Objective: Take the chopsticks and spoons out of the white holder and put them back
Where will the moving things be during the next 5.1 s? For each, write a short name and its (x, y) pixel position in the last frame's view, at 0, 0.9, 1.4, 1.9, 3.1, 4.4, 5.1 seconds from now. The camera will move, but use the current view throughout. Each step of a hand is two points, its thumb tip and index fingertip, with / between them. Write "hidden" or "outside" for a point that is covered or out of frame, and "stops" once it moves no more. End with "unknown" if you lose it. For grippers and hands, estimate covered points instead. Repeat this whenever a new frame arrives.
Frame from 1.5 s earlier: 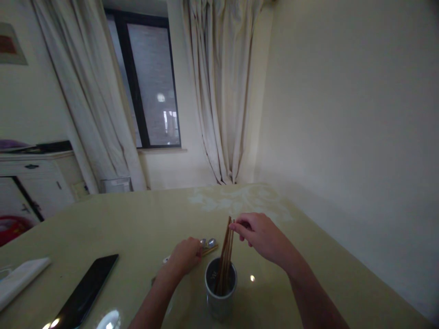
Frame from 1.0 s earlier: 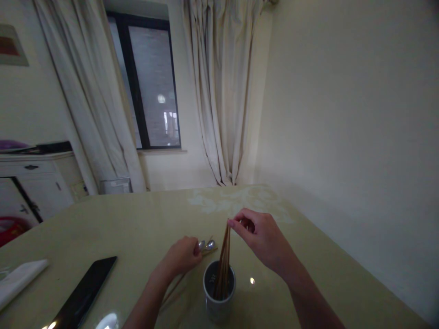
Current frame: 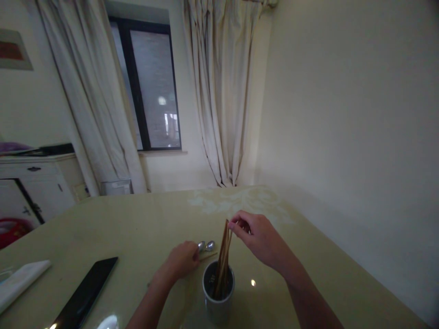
white ceramic spoon: hidden hidden hidden hidden hidden (191, 232) (225, 267)
long metal spoon: (201, 247) (201, 247) (197, 245) (228, 220) (272, 213) stops
metal spoon: (211, 246) (211, 246) (211, 246) hidden (195, 245) (263, 219) (263, 219)
bunch of wooden chopsticks: (223, 258) (221, 241) stops
left hand: (193, 258)/(196, 258) (190, 252)/(191, 253) (195, 247)/(191, 250) (212, 234)/(210, 238) (187, 248)/(190, 250) (190, 237)/(191, 228) (212, 275)/(212, 264)
right hand: (229, 223)/(231, 230) (238, 219)/(241, 231) (232, 217)/(249, 238) (236, 210)/(243, 198) (227, 230)/(226, 237) (223, 236)/(222, 241) (225, 249)/(225, 255)

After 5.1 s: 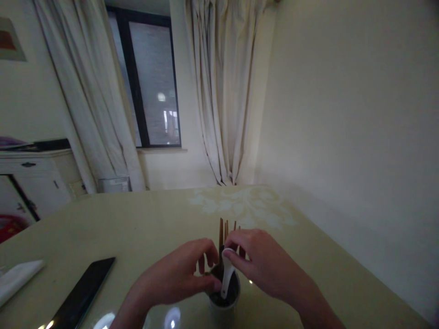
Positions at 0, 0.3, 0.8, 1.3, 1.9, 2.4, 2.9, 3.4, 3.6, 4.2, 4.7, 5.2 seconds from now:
white utensil holder: (224, 304) (224, 304) (224, 304) (228, 276) (273, 237) (274, 242) (274, 242) (274, 242) (274, 242) (274, 242) (274, 242) (255, 252)
white ceramic spoon: (227, 270) (280, 229) stops
left hand: (215, 279)/(215, 267) (213, 272)/(216, 268) (195, 240)/(203, 241) (211, 264)/(210, 259) (209, 265)/(209, 257) (216, 272)/(214, 269) (220, 282)/(213, 300) (222, 276)/(203, 293) (230, 287)/(210, 306) (218, 277)/(199, 291) (226, 286)/(206, 297) (215, 267)/(216, 263)
right hand: (229, 251)/(229, 258) (227, 260)/(231, 270) (238, 267)/(239, 241) (220, 283)/(239, 237) (266, 236)/(275, 225) (261, 247)/(270, 230) (226, 269)/(240, 282) (237, 256)/(250, 270) (243, 252)/(256, 269) (288, 239)/(288, 255) (277, 231)/(289, 228) (248, 248)/(257, 233)

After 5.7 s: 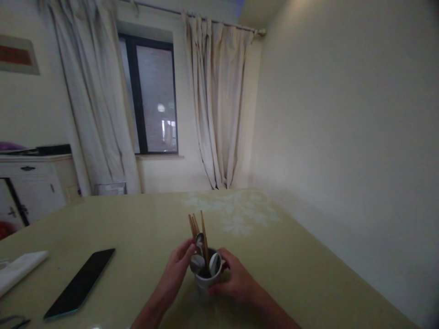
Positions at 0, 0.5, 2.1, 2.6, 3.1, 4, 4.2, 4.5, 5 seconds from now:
white utensil holder: (206, 276) (206, 285) stops
long metal spoon: (200, 242) (200, 242) (200, 242) (200, 242) (200, 242) (200, 242) (200, 242) (205, 253) (205, 227)
bunch of wooden chopsticks: (197, 231) (193, 238) (193, 243) (191, 224) (177, 235) (190, 250) (189, 248) stops
left hand: (197, 245)/(201, 239) (206, 252)/(205, 246) (202, 242)/(206, 243) (184, 210)/(188, 213) (181, 234)/(180, 232) (188, 249)/(191, 240) (191, 255)/(191, 238) (190, 252)/(192, 241) (183, 234)/(192, 232)
right hand: (208, 296)/(208, 257) (206, 305)/(206, 265) (205, 308)/(206, 272) unknown

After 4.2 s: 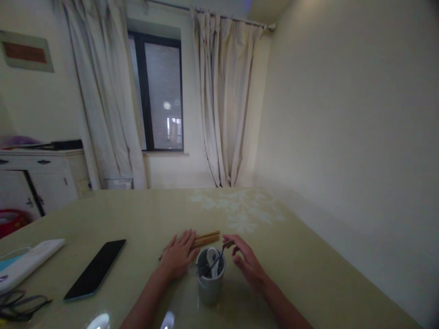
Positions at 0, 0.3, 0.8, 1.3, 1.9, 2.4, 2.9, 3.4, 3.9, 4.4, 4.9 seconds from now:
white ceramic spoon: (213, 261) (213, 261) (213, 261) (213, 261) (213, 261) (213, 261) (213, 261) (213, 261) (213, 261) (213, 252) (213, 243)
long metal spoon: (221, 252) (218, 246) (213, 222) (201, 228) (206, 230) stops
metal spoon: (195, 270) (195, 270) (195, 270) (195, 270) (202, 276) (213, 237) (214, 220) (203, 226) (190, 229) (192, 235) (195, 236)
left hand: (196, 249)/(196, 234) (195, 247)/(197, 237) (189, 229)/(197, 228) (175, 242)/(185, 234) (170, 245)/(180, 236) (178, 246)/(187, 242) (178, 245)/(188, 244) (186, 238)/(191, 228) (178, 239)/(184, 235) (177, 238)/(181, 239) (179, 240)/(184, 240)
right hand: (235, 257)/(222, 238) (216, 230)/(219, 238) (226, 206)/(222, 208) (209, 231)/(205, 228) (196, 310)/(196, 274) (214, 236)/(211, 241) (221, 216)/(218, 213) unknown

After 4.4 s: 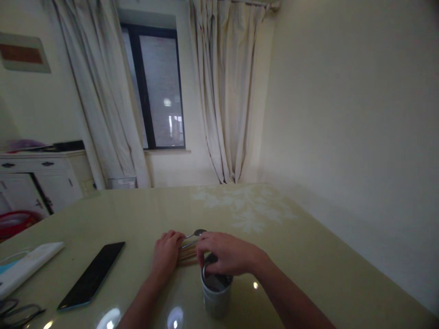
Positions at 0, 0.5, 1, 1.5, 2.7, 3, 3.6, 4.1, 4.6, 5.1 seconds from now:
white ceramic spoon: (213, 263) (216, 250) (211, 222) (189, 228) (186, 235) stops
pair of wooden chopsticks: hidden hidden hidden hidden hidden hidden hidden (215, 245) (210, 230) (218, 229)
left hand: (180, 238)/(184, 239) (182, 240)/(187, 240) (189, 238)/(195, 227) (173, 238)/(181, 234) (198, 254)/(202, 257) (199, 255)/(203, 258) (199, 256)/(202, 260) (199, 252)/(201, 252) (181, 227)/(186, 226) (192, 230)/(195, 230)
right hand: (206, 273)/(201, 268) (217, 238)/(220, 235) (217, 221)/(218, 217) (213, 220)/(212, 216) (229, 254)/(224, 244) (228, 252)/(225, 250) (230, 252)/(226, 252) (234, 237)/(234, 242) (240, 230)/(238, 229) (246, 227)/(242, 225)

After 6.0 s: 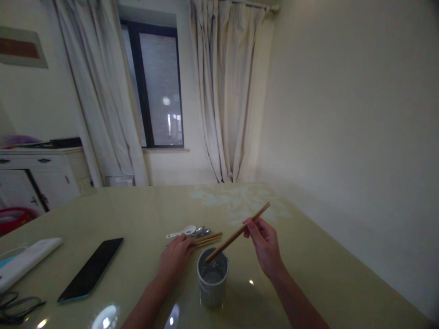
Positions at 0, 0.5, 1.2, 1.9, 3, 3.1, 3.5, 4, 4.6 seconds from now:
pair of wooden chopsticks: (237, 234) (229, 245) (224, 246) stops
wooden chopstick: hidden hidden hidden hidden hidden hidden (220, 232) (249, 213) (233, 225)
left hand: (193, 247)/(196, 248) (194, 248)/(197, 249) (195, 246)/(196, 248) (202, 235)/(207, 238) (196, 246)/(197, 249) (197, 243)/(197, 246) (209, 244)/(211, 242) (193, 245)/(196, 245) (199, 237)/(201, 244)
right hand: (248, 221)/(244, 225) (231, 236)/(230, 241) (236, 226)/(225, 236) (231, 225)/(228, 225) (225, 229)/(218, 231) (225, 233)/(217, 235) (216, 236)/(214, 235) (258, 206)/(254, 206) (241, 213)/(236, 212)

